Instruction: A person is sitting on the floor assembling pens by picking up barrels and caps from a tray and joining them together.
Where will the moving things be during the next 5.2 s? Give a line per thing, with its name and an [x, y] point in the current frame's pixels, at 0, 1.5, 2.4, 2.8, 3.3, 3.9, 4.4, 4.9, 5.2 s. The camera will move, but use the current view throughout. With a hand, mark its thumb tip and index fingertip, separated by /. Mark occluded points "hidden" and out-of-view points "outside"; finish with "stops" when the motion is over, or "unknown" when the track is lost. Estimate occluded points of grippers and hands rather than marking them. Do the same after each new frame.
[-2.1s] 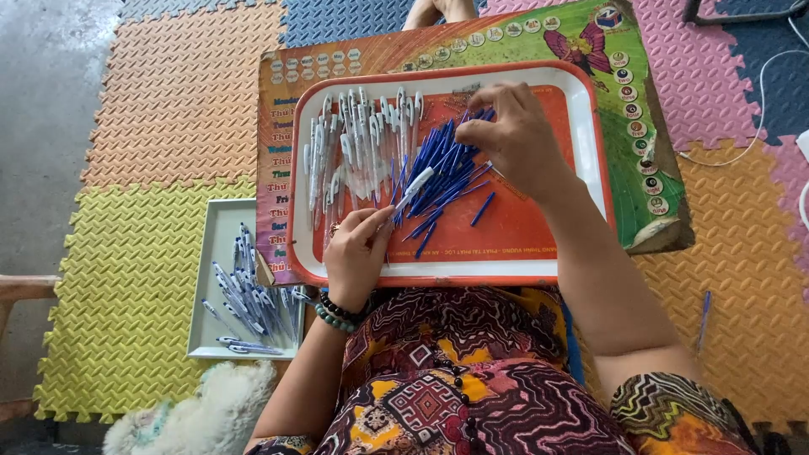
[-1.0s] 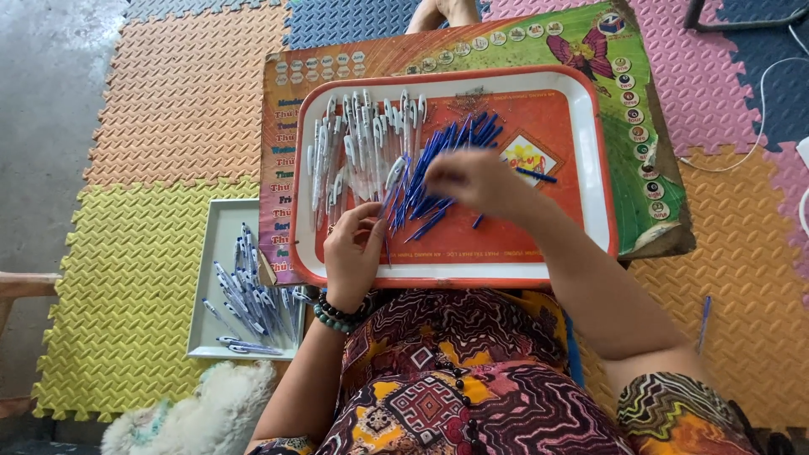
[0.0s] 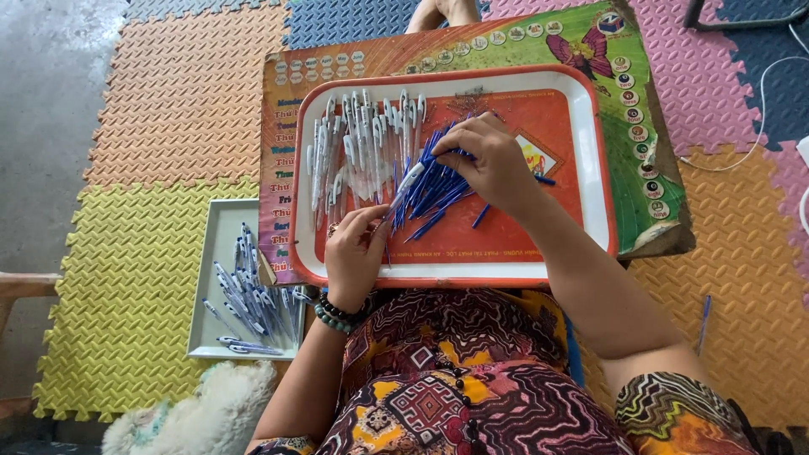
clear pen barrel with white top: [402, 192] [405, 196] [409, 198] [409, 197] [206, 190] hidden hidden hidden hidden
clear pen barrel with white top: hidden hidden hidden hidden [332, 216] [332, 216] [333, 206] [387, 195] [391, 194]
left hand: [386, 223]/[386, 207] [388, 222]/[389, 210] [391, 226]/[392, 214] [392, 225]/[395, 214] [227, 224]/[217, 214] [222, 240]/[208, 232] [338, 241]/[321, 226] [378, 215]/[379, 198] [378, 215]/[383, 199]
right hand: [436, 155]/[435, 151] [437, 155]/[436, 150] [434, 173]/[437, 171] [434, 173]/[432, 167] [512, 105]/[513, 106] [495, 117]/[500, 116] [492, 118]/[495, 116] [445, 141]/[448, 135] [426, 158]/[427, 156]

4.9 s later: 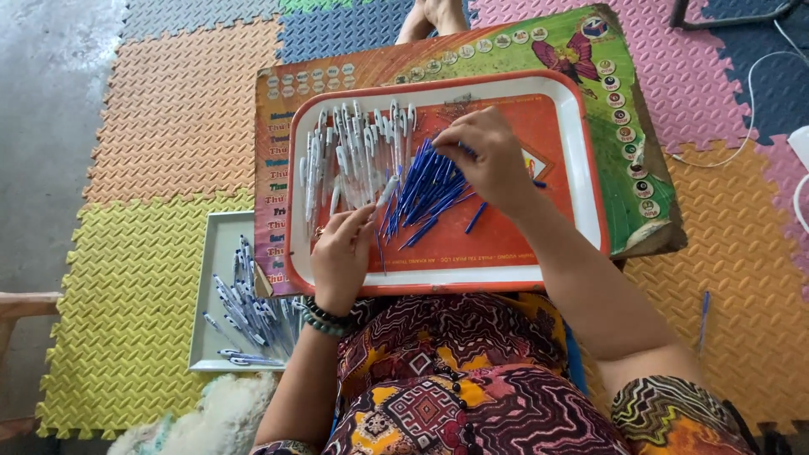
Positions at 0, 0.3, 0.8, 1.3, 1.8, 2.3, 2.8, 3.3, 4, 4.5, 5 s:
clear pen barrel with white top: [380, 203] [384, 202] [388, 207] [374, 200] [384, 204] [387, 207] [395, 210] [377, 203] [396, 210] stops
thin blue ink refill: hidden hidden hidden [426, 220] [433, 185] [437, 165] [421, 178] hidden hidden hidden hidden
short blue pen plunger: hidden hidden hidden hidden [453, 232] [453, 232] [453, 232] [444, 228] [430, 159] [419, 175] [421, 176]
left hand: [371, 223]/[372, 206] [371, 223]/[375, 208] [374, 226]/[380, 208] [364, 221]/[367, 203] [370, 225]/[377, 208] [372, 225]/[380, 209] [375, 228]/[386, 212] [361, 224]/[369, 204] [376, 229]/[388, 213] stops
right hand: [434, 149]/[436, 143] [416, 166]/[417, 164] [407, 181]/[405, 180] [424, 225]/[426, 219] [441, 182]/[444, 179] [446, 159]/[450, 153] [425, 167]/[421, 164] [442, 232]/[446, 226] [431, 162]/[432, 144] [426, 162]/[429, 153] [426, 172]/[427, 165]

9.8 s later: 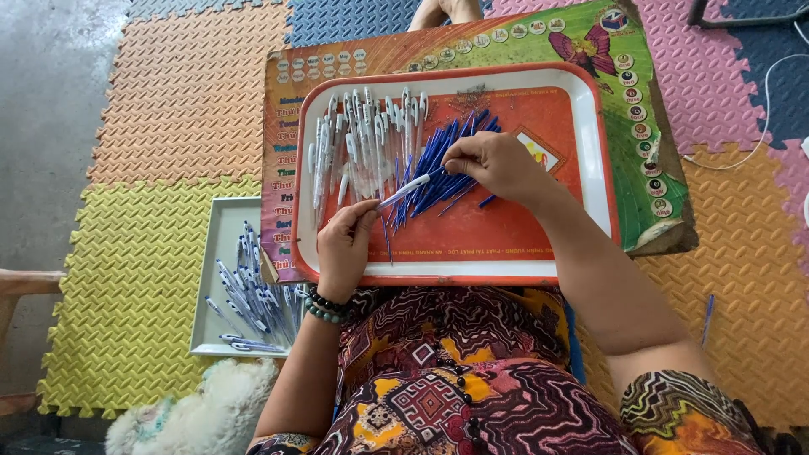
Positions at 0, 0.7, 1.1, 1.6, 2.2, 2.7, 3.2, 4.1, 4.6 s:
clear pen barrel with white top: [397, 196] [402, 194] [401, 189] [402, 191] [403, 191] [405, 193] [210, 196] hidden hidden
left hand: [371, 211]/[379, 203] [376, 212]/[382, 204] [376, 208]/[382, 197] [374, 210]/[381, 201] [374, 211]/[380, 202] [376, 211]/[384, 203] [202, 225]/[207, 219] [348, 232]/[332, 219] [310, 350]/[316, 327]
right hand: [446, 162]/[444, 170] [436, 174]/[437, 167] [434, 170]/[433, 163] [434, 170]/[436, 169] [430, 165]/[439, 179] [431, 172]/[436, 176] [527, 98]/[523, 95] [517, 111]/[522, 110] [509, 121]/[513, 120]

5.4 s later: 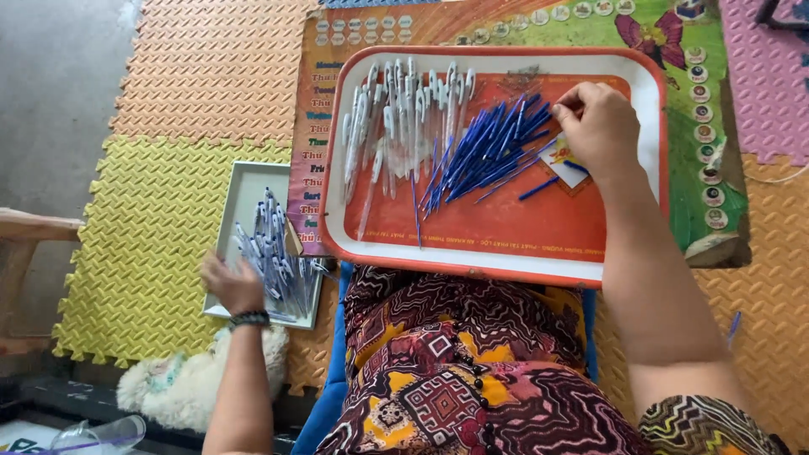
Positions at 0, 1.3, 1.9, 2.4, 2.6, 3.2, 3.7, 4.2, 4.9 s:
clear pen barrel with white top: [370, 192] [447, 169] [449, 170] [436, 163] [441, 167] [446, 169] [449, 174] [439, 168] [434, 164]
thin blue ink refill: [506, 181] hidden hidden [500, 181] [498, 179] [504, 159] [496, 142] hidden hidden
left hand: [238, 257]/[209, 248] [423, 194]/[431, 177] [422, 197]/[431, 178] [412, 192]/[418, 174] [416, 193]/[422, 175] [418, 193]/[425, 176] [418, 196]/[427, 179] [412, 193]/[422, 177] [409, 191]/[413, 174]
right hand: [555, 106]/[563, 111] [474, 139]/[477, 131] [472, 142]/[479, 133] [505, 181]/[506, 172] [505, 176]/[511, 169] [503, 152]/[511, 145] [508, 135]/[511, 130] [475, 136]/[468, 101] [478, 148]/[476, 146]

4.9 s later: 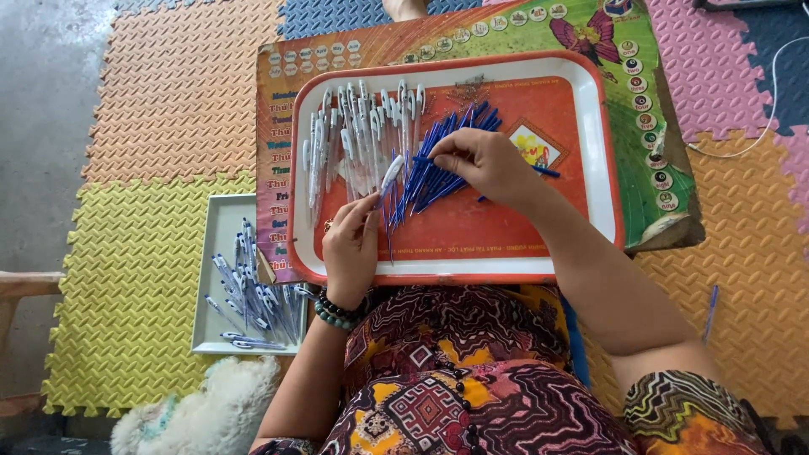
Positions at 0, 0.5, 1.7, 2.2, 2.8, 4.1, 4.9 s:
clear pen barrel with white top: [386, 186] [394, 192] [401, 192] [403, 192] [405, 197] hidden hidden
left hand: [373, 211]/[376, 194] [376, 214]/[383, 196] [383, 217]/[388, 200] [385, 216]/[390, 201] [386, 219]/[394, 204] [235, 212]/[216, 198] [365, 199]/[367, 182]
right hand: [435, 163]/[433, 160] [440, 157]/[433, 157] [438, 149]/[441, 139] [433, 157]/[432, 152] [430, 170]/[427, 169] [488, 112]/[484, 92] [464, 124]/[467, 117]

